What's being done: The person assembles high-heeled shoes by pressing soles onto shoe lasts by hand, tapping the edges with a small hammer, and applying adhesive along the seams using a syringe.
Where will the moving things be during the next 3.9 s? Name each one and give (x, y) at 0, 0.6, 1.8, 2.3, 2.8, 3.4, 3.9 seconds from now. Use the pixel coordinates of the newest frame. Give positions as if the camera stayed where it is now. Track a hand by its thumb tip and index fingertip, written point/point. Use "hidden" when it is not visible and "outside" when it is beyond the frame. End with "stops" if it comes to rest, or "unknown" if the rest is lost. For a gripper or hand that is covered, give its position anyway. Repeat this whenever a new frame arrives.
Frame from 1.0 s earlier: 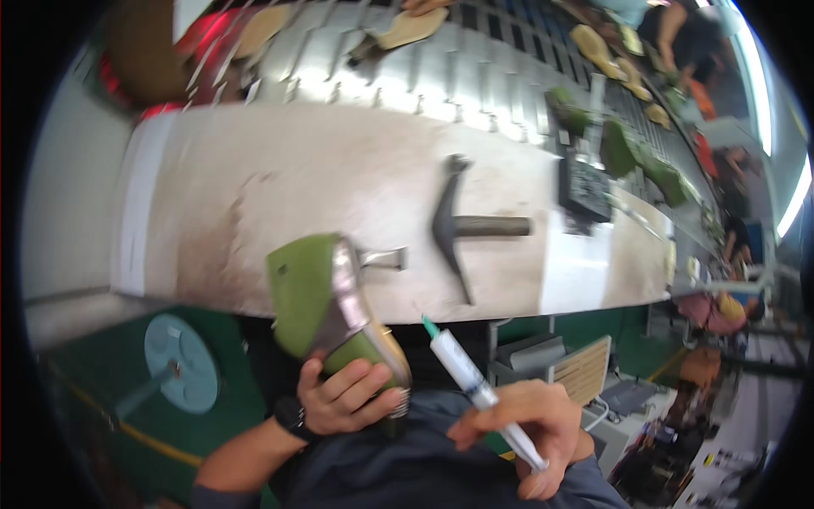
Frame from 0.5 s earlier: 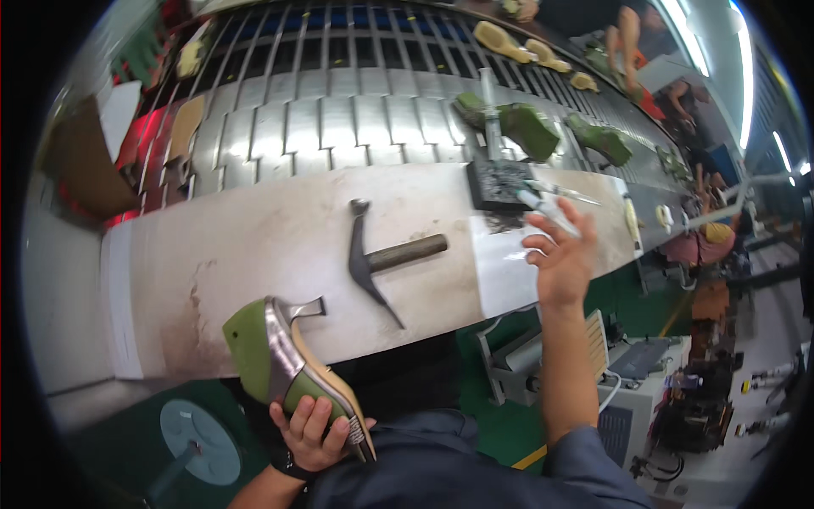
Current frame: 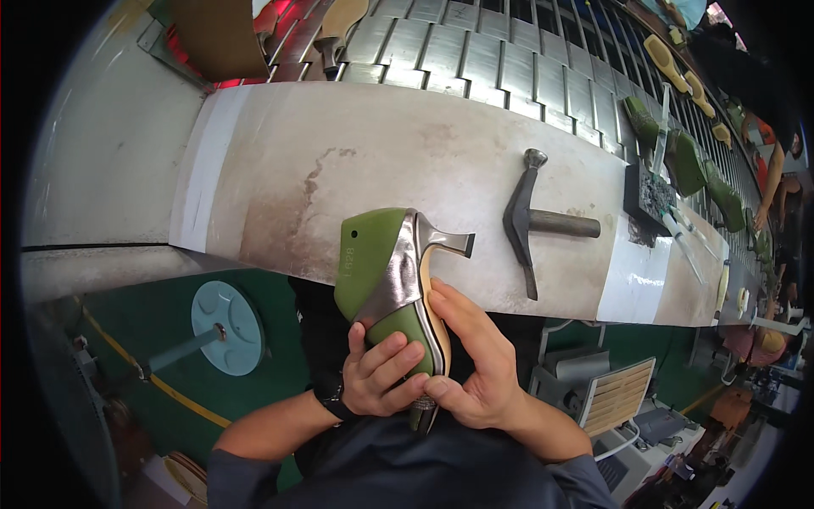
green high-heeled shoe on a last: (394, 305) (399, 308) (170, 170) (154, 168) stops
left hand: (424, 379)/(430, 373) (428, 382)/(436, 374) (161, 137)/(155, 126) outside unknown
right hand: (420, 377)/(441, 293) (417, 385)/(434, 286) (492, 230)/(500, 181) (601, 504)/(603, 467) unknown

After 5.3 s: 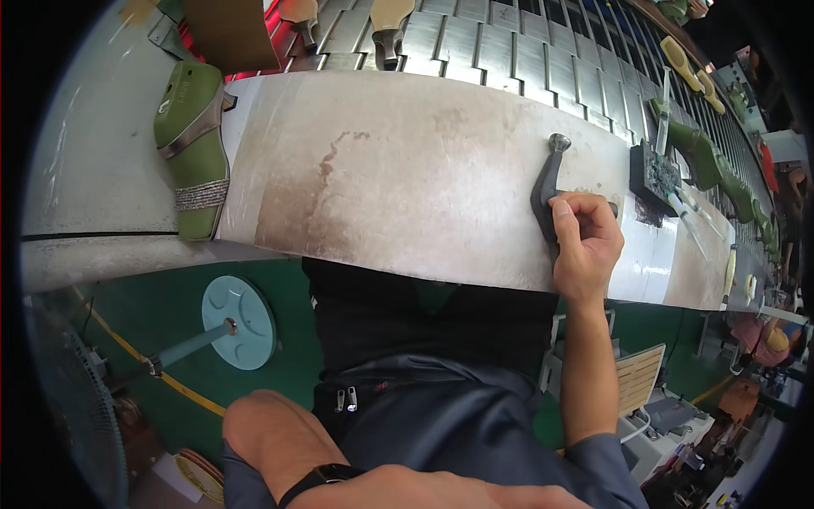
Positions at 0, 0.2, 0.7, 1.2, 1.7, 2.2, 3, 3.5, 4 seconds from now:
tan sole with dark metallic heel: (389, 24) (389, 24) (389, 24) (389, 24) (389, 24) (394, 23) (463, 78) stops
right hand: (559, 200)/(564, 207) (558, 200)/(562, 207) (556, 198)/(560, 202) (546, 200)/(551, 205) (428, 48)/(439, 23) (387, 45)/(407, 23) (492, 91)/(502, 85) (490, 98)/(498, 94) (487, 101)/(496, 97)

